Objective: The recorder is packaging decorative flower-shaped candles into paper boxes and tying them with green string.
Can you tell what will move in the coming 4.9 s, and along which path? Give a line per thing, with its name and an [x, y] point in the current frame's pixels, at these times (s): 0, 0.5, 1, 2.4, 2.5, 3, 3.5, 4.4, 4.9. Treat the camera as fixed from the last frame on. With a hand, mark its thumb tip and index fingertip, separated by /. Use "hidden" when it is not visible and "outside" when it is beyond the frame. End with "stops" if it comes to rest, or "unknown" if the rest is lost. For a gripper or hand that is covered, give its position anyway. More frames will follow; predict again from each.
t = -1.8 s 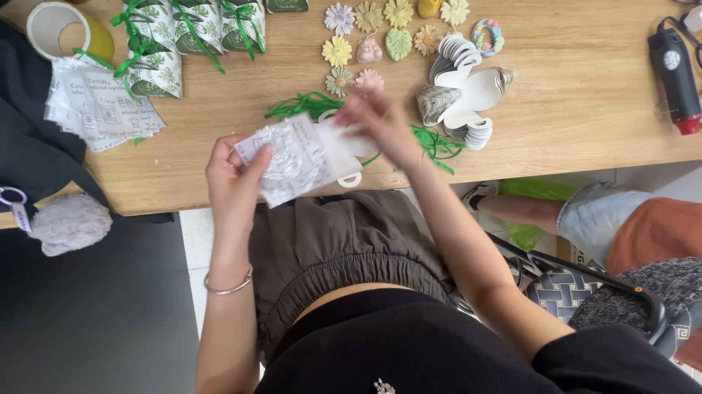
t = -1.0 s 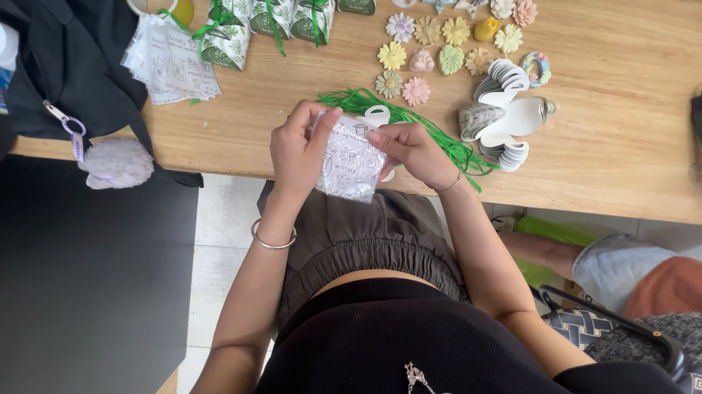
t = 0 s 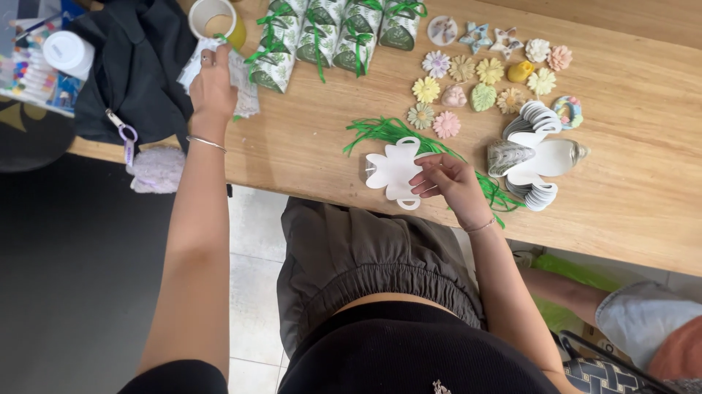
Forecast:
printed translucent plastic bag: [233, 79] [267, 84] stops
unfolded white paper box: [395, 172] [395, 172] [419, 170] [538, 169] [540, 167] [538, 165] [550, 163] stops
green and white patterned paper box: [272, 71] [272, 71] [272, 71] [272, 71] [272, 71] [272, 71] [272, 71] [346, 105] [402, 182]
green ribbon: [258, 59] [258, 59] [258, 59] [258, 59] [258, 59] [258, 59] [258, 59] [340, 86] [401, 173]
left hand: [230, 89]/[228, 47] [252, 92]/[225, 51] [383, 161]/[383, 135] [423, 179]/[416, 167] [424, 183]/[414, 169] [372, 174]/[359, 153] [336, 99]/[328, 66] [339, 96]/[339, 85] [399, 182]/[408, 165]
right hand: [428, 165]/[418, 165] [452, 171]/[443, 167] [511, 172]/[518, 163] [509, 187]/[513, 172] [508, 183]/[515, 165] [509, 189]/[509, 177] [450, 192]/[444, 174] [423, 191]/[414, 179] [404, 176]/[410, 160]

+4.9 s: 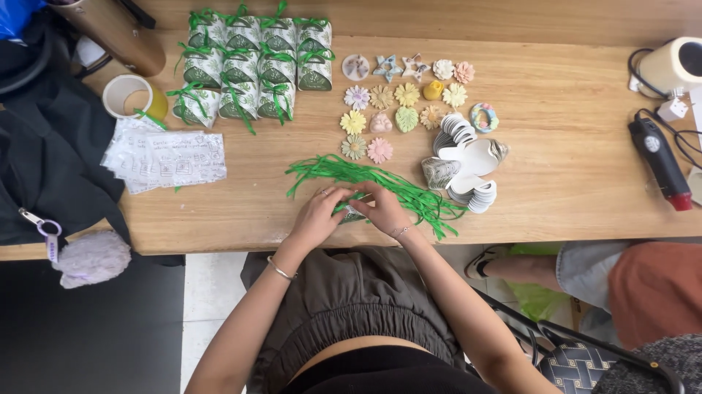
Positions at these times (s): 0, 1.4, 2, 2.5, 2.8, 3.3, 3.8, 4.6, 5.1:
left hand: [346, 212]/[349, 194] [339, 226]/[332, 175] [351, 210]/[340, 199] [351, 215]/[342, 201] [341, 201]/[337, 193] [351, 204]/[344, 196] [341, 202]/[331, 201] [353, 220]/[351, 207] [350, 215]/[344, 212]
right hand: [351, 204]/[353, 187] [347, 204]/[353, 194] [357, 199]/[366, 192] [355, 206]/[360, 198] [358, 205]/[361, 198] [358, 205]/[362, 199] [359, 203]/[363, 198] [356, 213]/[360, 208] [352, 214]/[358, 207]

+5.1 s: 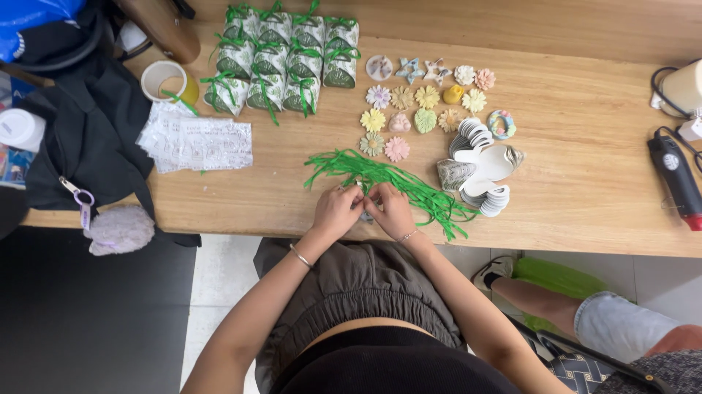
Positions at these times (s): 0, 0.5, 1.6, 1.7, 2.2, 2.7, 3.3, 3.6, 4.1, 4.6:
green ribbon: [363, 192] [366, 194] [369, 198] [375, 199] [408, 154] [389, 174] [380, 170] hidden hidden hidden
left hand: [364, 203]/[358, 200] [367, 205]/[361, 201] [357, 209]/[355, 199] [359, 211]/[355, 202] [401, 219]/[382, 139] [346, 169]/[343, 174] [347, 167]/[337, 152] [364, 226]/[343, 201] [362, 227]/[349, 192] [348, 212]/[356, 180]
right hand: [366, 203]/[372, 196] [371, 203]/[371, 203] [385, 196]/[389, 189] [399, 186]/[404, 181] [401, 194]/[401, 183] [434, 192]/[437, 190] [416, 200]/[416, 186] [359, 220]/[345, 182] [352, 210]/[356, 187] [402, 187]/[404, 187]

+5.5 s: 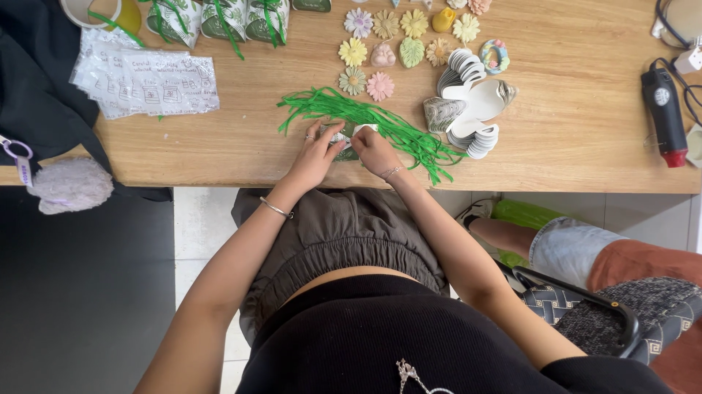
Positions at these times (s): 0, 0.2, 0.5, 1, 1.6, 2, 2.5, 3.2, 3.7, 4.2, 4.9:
green and white patterned paper box: [344, 143] [341, 145] [340, 143] [340, 137] [370, 141] stops
printed translucent plastic bag: hidden hidden [341, 144] [340, 138] [355, 136] [358, 128] [337, 113] [340, 124] [296, 125] [331, 169] [330, 172]
pale blue flower candle: hidden hidden hidden hidden hidden [354, 130] [335, 121] [339, 134] [381, 91] [376, 102] [373, 103]
left hand: [343, 144]/[340, 124] [341, 141]/[330, 134] [316, 151]/[318, 135] [318, 156]/[315, 121] [353, 122]/[347, 116] [331, 95]/[321, 124] [312, 83]/[302, 111] [327, 92]/[320, 104] [270, 83]/[282, 99] [377, 107]/[376, 80] [366, 105]/[363, 104]
right hand: [352, 140]/[357, 142] [352, 139]/[354, 144] [357, 146]/[357, 129] [345, 154]/[361, 127] [365, 138]/[359, 121] [375, 130]/[369, 110] [399, 117]/[386, 109] [361, 134]/[353, 122] [404, 100]/[401, 93] [394, 106]/[390, 98] [395, 107]/[389, 102]

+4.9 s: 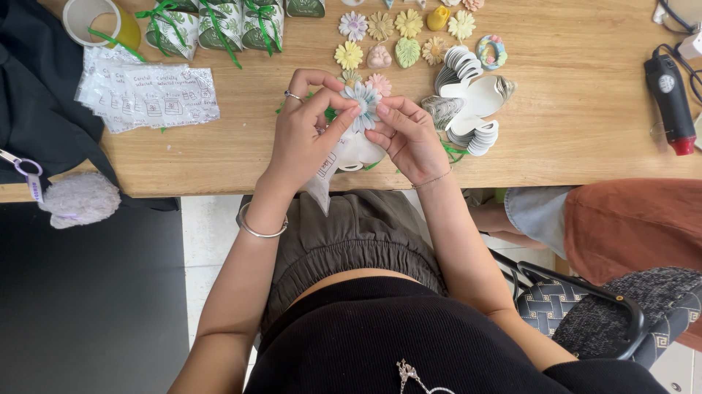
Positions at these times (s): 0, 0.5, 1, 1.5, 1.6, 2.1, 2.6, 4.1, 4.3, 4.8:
printed translucent plastic bag: [324, 178] [311, 189] [312, 187] [315, 182] [315, 182] [315, 182] [316, 182] [302, 194] [303, 188] [310, 184]
pale blue flower candle: [363, 106] [359, 107] [360, 113] [349, 102] [348, 101] [349, 100] [349, 100] [353, 109] [357, 106] [348, 105]
left hand: [355, 110]/[352, 108] [371, 144]/[348, 66] [368, 145]/[352, 83] [360, 131]/[325, 88] [358, 130]/[325, 88] [362, 128]/[328, 82] [365, 128]/[323, 87] [327, 90]/[360, 126] [333, 95]/[333, 99] [356, 125]/[336, 87]
right hand: [387, 108]/[381, 104] [389, 108]/[383, 104] [390, 107]/[377, 97] [385, 108]/[371, 91] [384, 111]/[371, 90] [381, 115]/[372, 90] [377, 117]/[369, 89] [380, 113]/[372, 108] [385, 110]/[377, 106] [371, 126]/[368, 102]

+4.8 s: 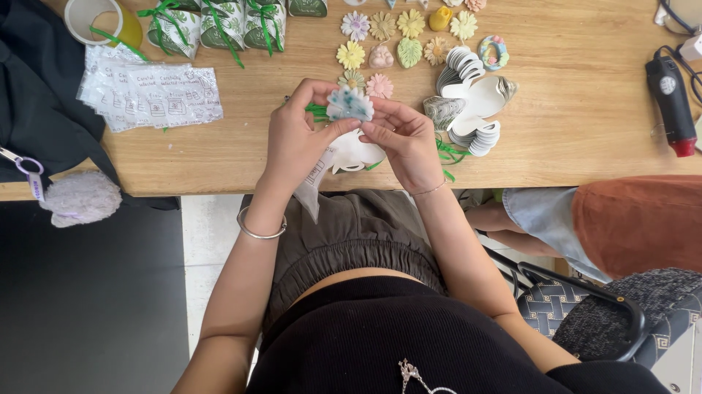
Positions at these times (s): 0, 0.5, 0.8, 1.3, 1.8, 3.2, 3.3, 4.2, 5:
printed translucent plastic bag: [313, 184] [311, 188] [306, 191] [306, 198] [302, 202] [338, 211] [337, 210] [282, 210] [346, 144]
pale blue flower candle: [350, 105] [353, 112] [362, 103] [351, 98] [367, 111] [431, 125] [435, 106] [416, 84] [428, 73]
left hand: [358, 125]/[339, 87] [365, 131]/[333, 86] [324, 96]/[344, 104] [331, 106]/[341, 113] [349, 122]/[361, 98] [385, 164]/[381, 151] [379, 168]/[372, 158] [295, 177]/[291, 172] [337, 121]/[312, 87]
right hand: [373, 126]/[370, 103] [367, 126]/[371, 108] [367, 124]/[374, 109] [360, 129]/[376, 100] [393, 121]/[388, 101] [426, 136]/[435, 109] [420, 121]/[438, 92] [409, 98]/[423, 67] [358, 125]/[352, 127]

